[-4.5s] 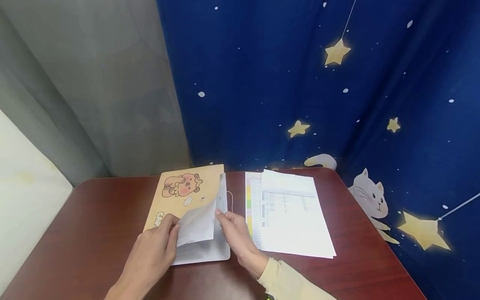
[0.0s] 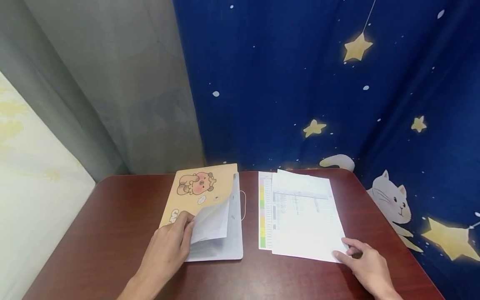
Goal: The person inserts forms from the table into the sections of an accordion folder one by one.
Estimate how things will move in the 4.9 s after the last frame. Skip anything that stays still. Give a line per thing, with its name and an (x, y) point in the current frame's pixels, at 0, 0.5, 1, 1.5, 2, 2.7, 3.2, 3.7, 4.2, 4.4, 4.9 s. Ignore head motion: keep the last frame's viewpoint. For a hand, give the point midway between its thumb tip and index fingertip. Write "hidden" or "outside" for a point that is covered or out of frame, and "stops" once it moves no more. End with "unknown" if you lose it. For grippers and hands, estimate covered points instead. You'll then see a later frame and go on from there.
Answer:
white paper form: (307, 215) (306, 215) (308, 215) (310, 216) (310, 215) (309, 214) (308, 209) (295, 206) (270, 205) (267, 204) (265, 204)
right hand: (334, 248) (333, 249) (336, 250) (341, 248) (342, 252) (335, 249) (334, 245) (318, 242) (297, 239) (293, 239) (292, 237)

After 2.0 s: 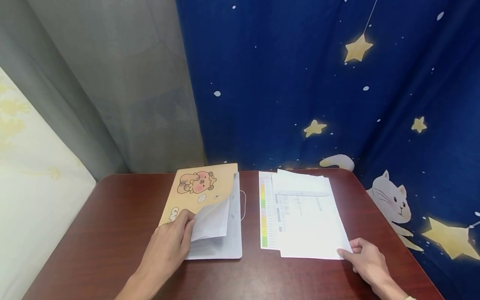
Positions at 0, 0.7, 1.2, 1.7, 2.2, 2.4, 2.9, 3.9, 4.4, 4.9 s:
white paper form: (310, 214) (309, 213) (307, 208) (294, 205) (270, 204) (267, 203) (265, 203) (250, 201) (241, 202) (233, 204)
right hand: (341, 251) (334, 248) (333, 244) (318, 241) (297, 238) (293, 238) (291, 236) (277, 229) (266, 228) (256, 227)

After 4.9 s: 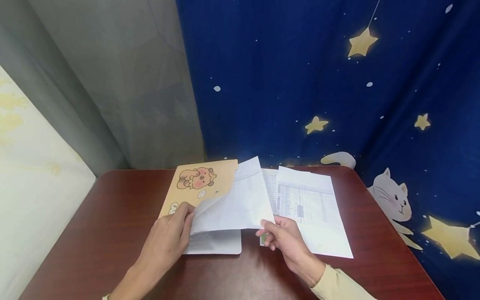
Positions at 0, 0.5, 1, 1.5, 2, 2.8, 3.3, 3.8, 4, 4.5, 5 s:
white paper form: (232, 201) (228, 205) (226, 206) (221, 208) (219, 211) (215, 213) stops
right hand: (255, 225) (247, 224) (242, 227) (232, 224) (224, 227) (211, 226) (209, 228) (215, 231) (218, 229) (226, 220) (249, 219)

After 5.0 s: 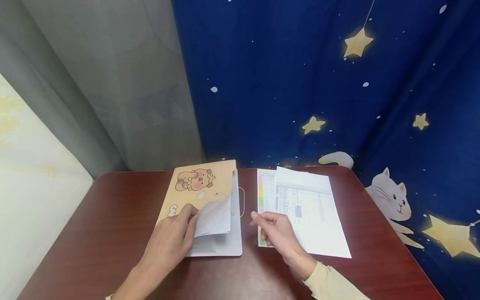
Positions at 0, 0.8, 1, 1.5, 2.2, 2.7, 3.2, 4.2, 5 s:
right hand: (247, 220) (291, 219) (304, 223) (335, 235) (338, 239) (340, 241) (340, 244) (338, 240) (337, 235)

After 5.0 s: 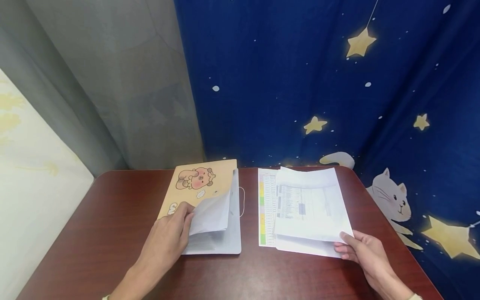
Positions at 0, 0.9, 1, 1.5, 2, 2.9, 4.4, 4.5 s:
white paper form: (311, 205) (286, 203) (283, 203) (270, 208) (261, 204) (242, 197) (227, 205) (226, 205)
right hand: (339, 235) (315, 235) (313, 236) (302, 238) (289, 234) (268, 221) (247, 221) (245, 220)

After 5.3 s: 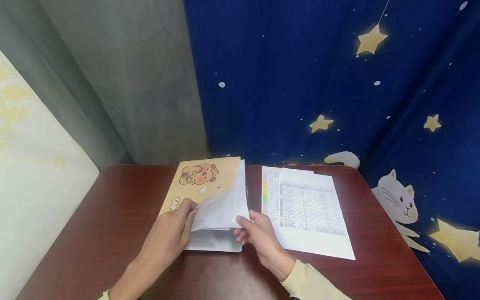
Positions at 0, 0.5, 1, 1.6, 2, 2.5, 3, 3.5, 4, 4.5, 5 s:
white paper form: (223, 206) (220, 207) (216, 209) (213, 212) (214, 211) stops
right hand: (230, 221) (224, 222) (220, 224) (218, 229) (212, 225) (230, 210) (247, 217) (270, 221) (306, 231) (333, 239) (336, 245)

